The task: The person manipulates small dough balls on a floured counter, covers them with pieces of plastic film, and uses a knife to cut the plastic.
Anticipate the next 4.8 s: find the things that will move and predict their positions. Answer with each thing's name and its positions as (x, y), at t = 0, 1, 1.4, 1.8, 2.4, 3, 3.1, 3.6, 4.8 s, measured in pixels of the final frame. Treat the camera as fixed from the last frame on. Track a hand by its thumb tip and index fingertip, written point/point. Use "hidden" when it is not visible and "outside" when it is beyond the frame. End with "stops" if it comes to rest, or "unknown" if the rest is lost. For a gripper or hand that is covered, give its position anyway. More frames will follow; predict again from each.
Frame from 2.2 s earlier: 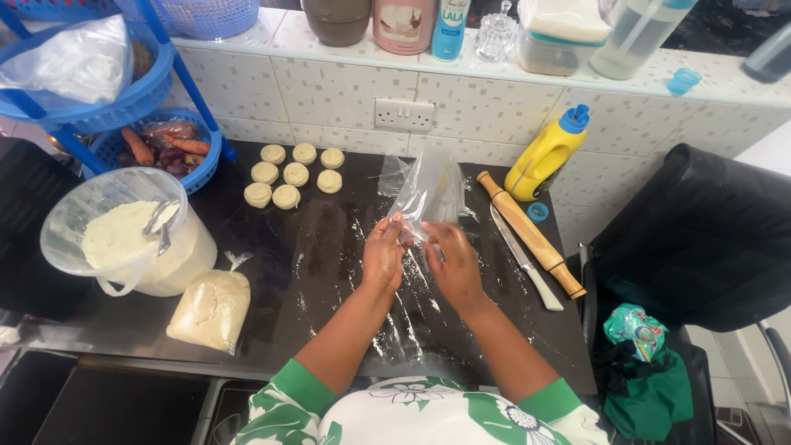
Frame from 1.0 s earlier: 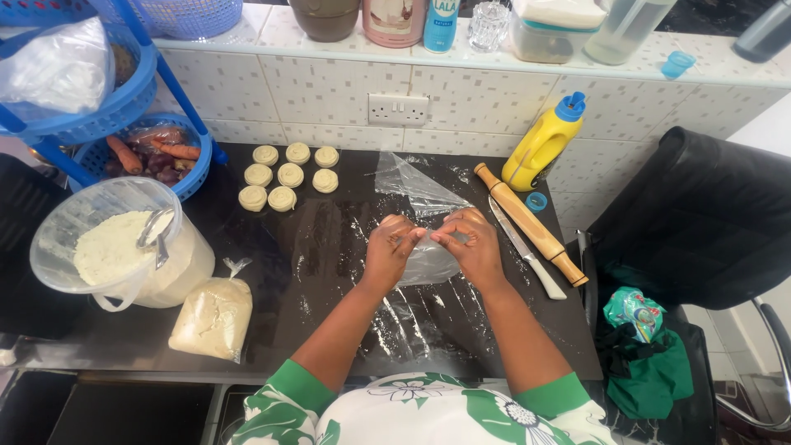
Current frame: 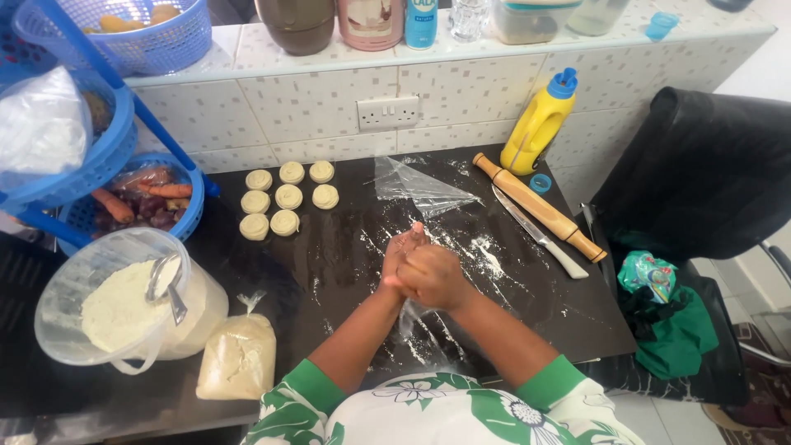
clear plastic bag: (412, 311) (423, 267) (425, 267) (421, 258) (424, 264) (420, 260) (420, 258) (422, 258) (444, 238)
left hand: (416, 226)/(419, 250) (402, 223)/(411, 245) (416, 240)/(416, 241) (413, 235)/(411, 242) (425, 246)/(421, 242) (419, 242)/(421, 239) (419, 243)/(421, 240) (420, 244)/(423, 243) (431, 280)/(416, 242)
right hand: (396, 268)/(406, 270) (431, 229)/(434, 223) (435, 229)/(437, 234) (425, 238)/(433, 241) (423, 239)/(433, 237) (424, 243)/(428, 240) (423, 245)/(429, 242) (425, 248)/(432, 243) (469, 200)/(476, 200)

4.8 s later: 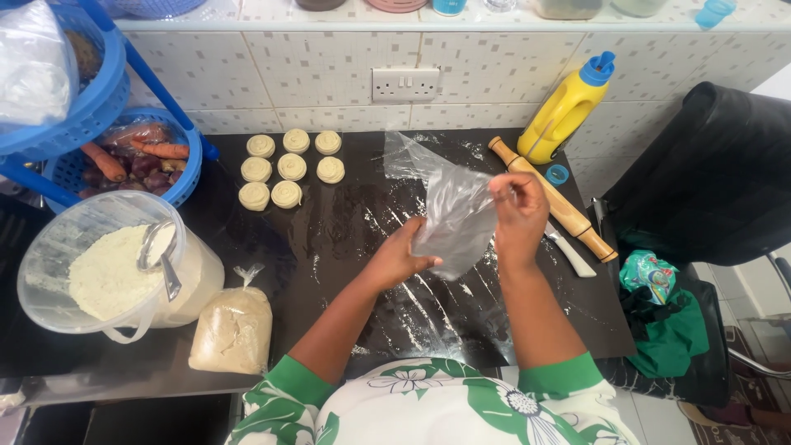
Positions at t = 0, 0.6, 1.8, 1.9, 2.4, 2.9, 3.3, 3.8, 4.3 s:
clear plastic bag: (457, 220) (444, 196) (429, 244) (428, 244) (428, 240) (430, 244) (416, 220) (423, 241) (424, 244)
left hand: (439, 262)/(426, 222) (410, 209)/(414, 213) (422, 218)/(421, 220) (420, 215)/(418, 220) (411, 210)/(413, 201) (419, 213)/(423, 214) (422, 218)/(427, 219) (422, 217)/(425, 220) (417, 218)/(417, 217)
right hand: (490, 182)/(497, 183) (460, 191)/(472, 173) (434, 219)/(441, 218) (431, 222)/(437, 217) (438, 216)/(445, 215) (425, 223)/(429, 199) (427, 221)/(429, 211) (422, 226)/(434, 223) (429, 223)/(435, 211)

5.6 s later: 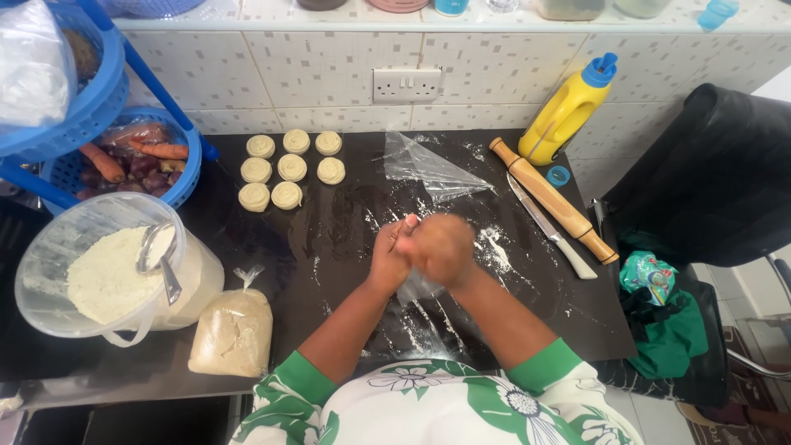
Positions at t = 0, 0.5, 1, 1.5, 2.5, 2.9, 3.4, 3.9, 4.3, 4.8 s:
clear plastic bag: (420, 287) (430, 262) (429, 260) (428, 249) stops
left hand: (410, 220)/(423, 242) (407, 213)/(407, 237) (406, 217)/(415, 220) (430, 238)/(425, 225) (425, 227)/(423, 225) (426, 227)/(427, 226) (426, 229)/(427, 227) (428, 230)/(429, 228) (428, 225)/(426, 226) (427, 223)/(431, 213)
right hand: (398, 237)/(408, 245) (448, 218)/(442, 218) (432, 222)/(435, 218) (436, 220)/(441, 219) (431, 229)/(438, 223) (429, 234)/(436, 229) (431, 233)/(439, 221) (436, 228)/(440, 223) (432, 232)/(440, 227) (440, 220)/(449, 218)

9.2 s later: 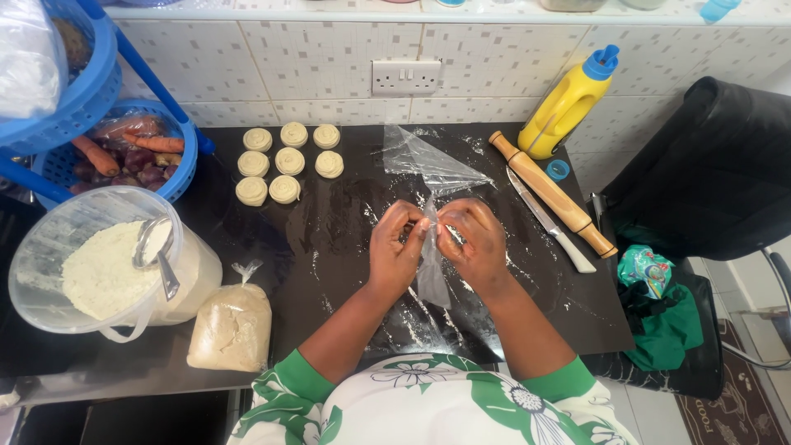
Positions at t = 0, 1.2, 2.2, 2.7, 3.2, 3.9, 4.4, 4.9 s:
clear plastic bag: (431, 257) (428, 254) (417, 257) (441, 283) (417, 281) (422, 250) (417, 248) (417, 246)
left hand: (426, 222)/(424, 226) (420, 211)/(419, 213) (412, 203)/(416, 210) (405, 205)/(415, 228) (406, 207)/(418, 233) (401, 207)/(402, 212) stops
right hand: (437, 227)/(441, 219) (440, 213)/(436, 214) (420, 222)/(427, 215) (379, 250)/(406, 256) (389, 248)/(406, 252) (432, 212)/(437, 211) (437, 213)/(439, 200) (432, 215)/(435, 211)

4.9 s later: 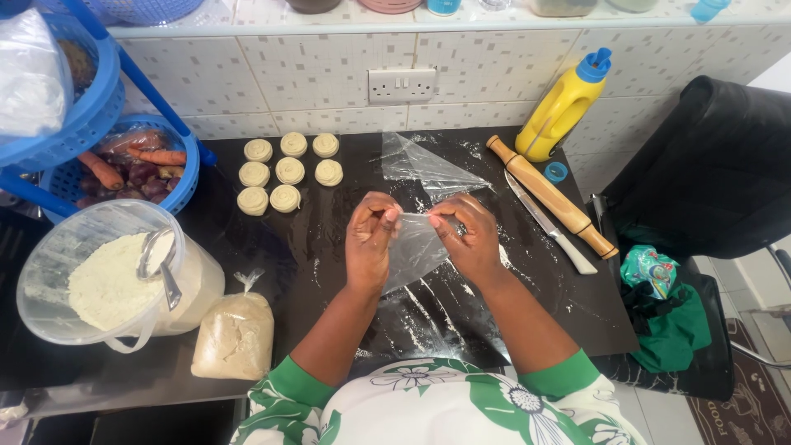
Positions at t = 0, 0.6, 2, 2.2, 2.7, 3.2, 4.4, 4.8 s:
clear plastic bag: (414, 250) (417, 251) (413, 250) (408, 250) (415, 246) (413, 248) (432, 246) (426, 248)
left hand: (395, 210)/(396, 215) (387, 207)/(388, 209) (378, 207)/(377, 207) (378, 207)/(378, 207) (376, 203)/(378, 204) (373, 206)/(385, 202) (418, 227)/(422, 221) (418, 225)/(418, 224)
right hand: (429, 219)/(432, 215) (438, 211)/(440, 217) (435, 227)/(436, 218) (422, 235)/(426, 207) (460, 200)/(453, 205) (432, 224)/(439, 224) (481, 337)/(455, 324) (425, 224)/(427, 213)

